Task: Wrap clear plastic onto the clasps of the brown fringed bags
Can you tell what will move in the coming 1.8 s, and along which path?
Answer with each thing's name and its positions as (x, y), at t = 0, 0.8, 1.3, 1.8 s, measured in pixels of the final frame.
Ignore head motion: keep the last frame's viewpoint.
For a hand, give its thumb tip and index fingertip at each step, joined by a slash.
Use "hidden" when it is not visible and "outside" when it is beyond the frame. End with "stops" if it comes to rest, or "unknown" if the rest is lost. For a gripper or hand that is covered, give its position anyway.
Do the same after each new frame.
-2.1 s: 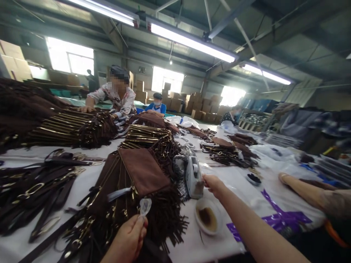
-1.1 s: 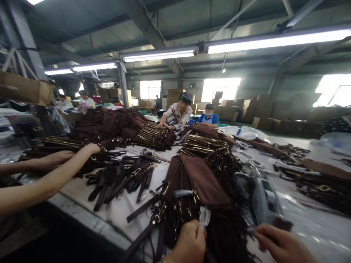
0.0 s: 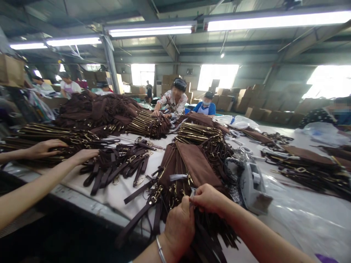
clear plastic sleeve: (192, 197) (198, 203) (193, 203) (196, 205)
left hand: (191, 205)/(192, 205) (198, 207)/(197, 211) (196, 214)/(195, 221) (198, 205)/(198, 219)
right hand: (189, 200)/(197, 207) (201, 212)/(197, 213) unknown

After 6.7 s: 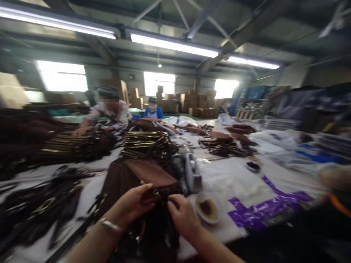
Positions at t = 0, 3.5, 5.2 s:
clear plastic sleeve: hidden (174, 167) (170, 240)
left hand: (151, 190)/(153, 191) (148, 227)/(156, 232) (167, 231)/(163, 236)
right hand: (169, 202)/(165, 200) (174, 166)/(177, 171) (201, 223)/(200, 220)

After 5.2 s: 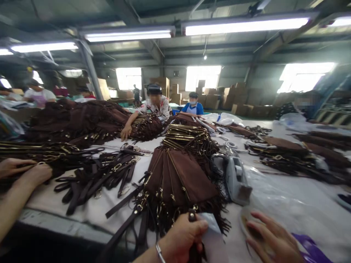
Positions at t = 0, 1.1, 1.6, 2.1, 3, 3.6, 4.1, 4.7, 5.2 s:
clear plastic sleeve: (213, 235) outside outside outside outside outside outside outside outside
left hand: (211, 225)/(205, 227) (225, 222)/(223, 215) (225, 232)/(222, 227) (225, 232)/(222, 227) (228, 230)/(225, 228) (225, 232)/(222, 229) (225, 237)/(221, 231) (225, 240)/(223, 235) (204, 209)/(208, 216)
right hand: (249, 238)/(248, 234) (235, 247)/outside outside outside outside outside (236, 262)/outside outside/(226, 259) outside

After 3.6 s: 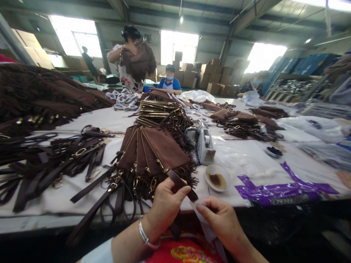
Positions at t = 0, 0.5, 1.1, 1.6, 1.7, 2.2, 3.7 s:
clear plastic sleeve: (207, 225) (205, 223) (201, 223) (206, 231) (205, 231) (195, 199) (185, 196)
left hand: (189, 187)/(187, 185) (189, 190)/(187, 187) (189, 192)/(188, 189) (174, 174)/(177, 179) (173, 173)/(174, 176) (180, 176)/(181, 177) (173, 173)/(173, 183)
right hand: (197, 205)/(200, 214) (197, 205)/(199, 214) (194, 207)/(190, 205) (198, 208)/(200, 216) (196, 206)/(198, 216) (182, 174)/(182, 182) (178, 185)/(180, 194)

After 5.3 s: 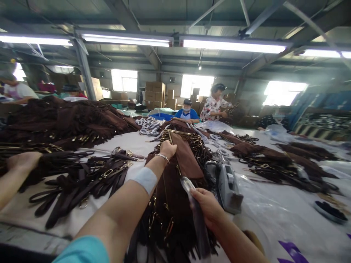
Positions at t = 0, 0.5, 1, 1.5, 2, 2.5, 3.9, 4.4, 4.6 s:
brown fringed bag with wrist strap: (188, 159) (178, 164) (176, 164) (177, 164) (177, 165) (177, 165) (178, 167) (175, 166) (174, 165)
clear plastic sleeve: (195, 208) (186, 202) (183, 204) (185, 207) (183, 205) (185, 212) (168, 213) (168, 198) (167, 198)
right hand: (190, 191)/(193, 200) (182, 185)/(184, 193) (178, 190)/(180, 199) (178, 192)/(180, 202) (178, 193)/(182, 204) (177, 196)/(180, 204) (172, 186)/(173, 189) (176, 184)/(177, 184) (175, 195)/(167, 190)

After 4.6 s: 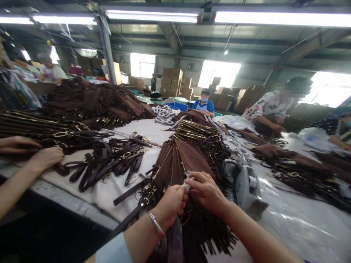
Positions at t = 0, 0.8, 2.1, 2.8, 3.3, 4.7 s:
brown fringed bag with wrist strap: (194, 158) hidden (192, 163) (189, 161) (191, 162) (195, 175)
clear plastic sleeve: (184, 190) hidden (184, 188) (182, 192) (185, 191) (188, 199)
right hand: (193, 189)/(185, 183) (230, 182)/(227, 179) (205, 200)/(207, 207) (185, 195)/(187, 199) (188, 199)/(189, 205) unknown

